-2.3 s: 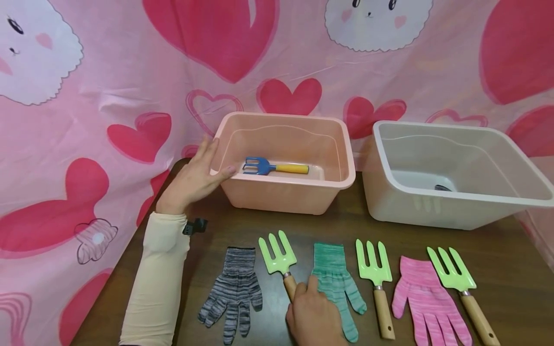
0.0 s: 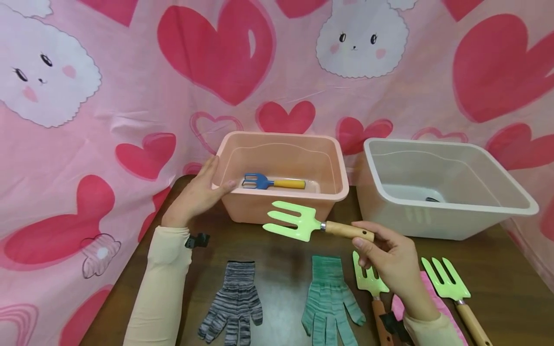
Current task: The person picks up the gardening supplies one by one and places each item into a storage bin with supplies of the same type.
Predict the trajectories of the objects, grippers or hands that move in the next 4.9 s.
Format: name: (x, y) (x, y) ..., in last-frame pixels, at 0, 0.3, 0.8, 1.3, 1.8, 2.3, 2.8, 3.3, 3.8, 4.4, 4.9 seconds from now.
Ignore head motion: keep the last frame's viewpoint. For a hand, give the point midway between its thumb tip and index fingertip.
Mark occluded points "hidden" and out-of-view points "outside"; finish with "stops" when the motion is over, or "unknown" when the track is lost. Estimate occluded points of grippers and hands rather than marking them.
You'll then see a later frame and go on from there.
green garden fork with wooden handle: (320, 226) (322, 211) (314, 193) (307, 179) (295, 163) (283, 157) (277, 157) (276, 160) (276, 163) (274, 167) hidden
right hand: (356, 235) (356, 220) (345, 199) (337, 182) (323, 163) (309, 153) (300, 151) (299, 153) stops

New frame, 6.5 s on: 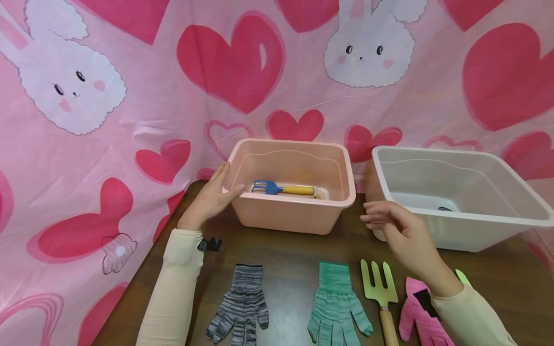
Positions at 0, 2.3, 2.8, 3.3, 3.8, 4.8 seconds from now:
green garden fork with wooden handle: (384, 308) hidden hidden (408, 281) (409, 276) (399, 254)

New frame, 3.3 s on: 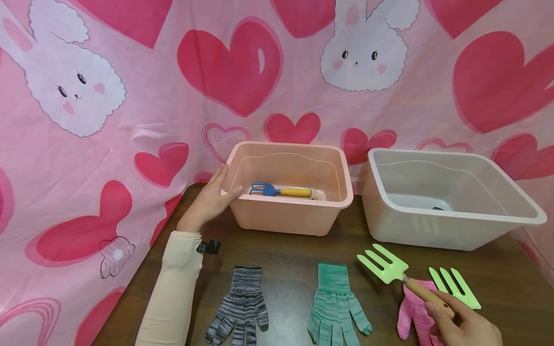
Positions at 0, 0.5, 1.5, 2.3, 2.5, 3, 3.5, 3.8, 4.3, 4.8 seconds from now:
green garden fork with wooden handle: (405, 279) (406, 274) (396, 253) (396, 231) (395, 227) (379, 219) (367, 210) (361, 204) (350, 196) (335, 191)
right hand: (436, 298) (437, 291) (432, 266) (429, 244) (427, 240) (406, 235) (391, 224) (384, 217) (371, 209) (356, 200)

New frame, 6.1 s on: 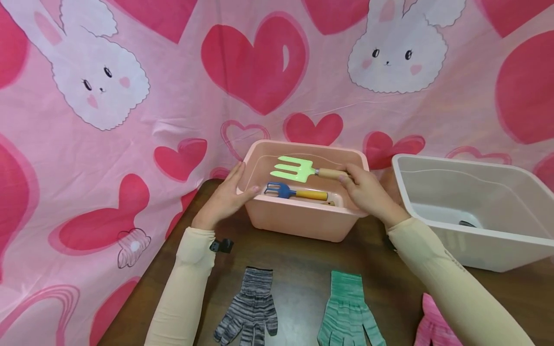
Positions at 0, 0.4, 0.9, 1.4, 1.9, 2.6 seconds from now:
green garden fork with wooden handle: (315, 172) (298, 172) (296, 180) (295, 185) hidden hidden
right hand: (338, 176) (319, 175) (315, 180) (313, 183) (304, 179) (326, 175)

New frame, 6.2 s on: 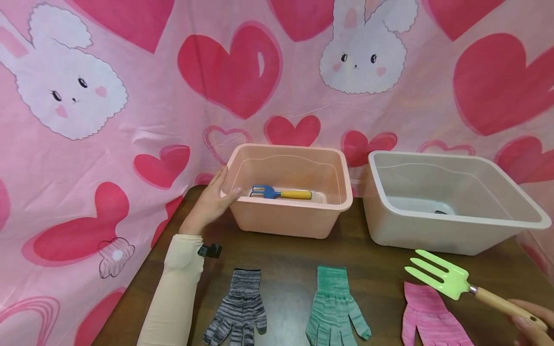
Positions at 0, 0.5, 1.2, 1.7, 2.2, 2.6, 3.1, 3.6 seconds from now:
green garden fork with wooden handle: hidden (462, 281) (450, 262) (430, 241) (410, 228) (404, 222) (397, 217) (380, 213)

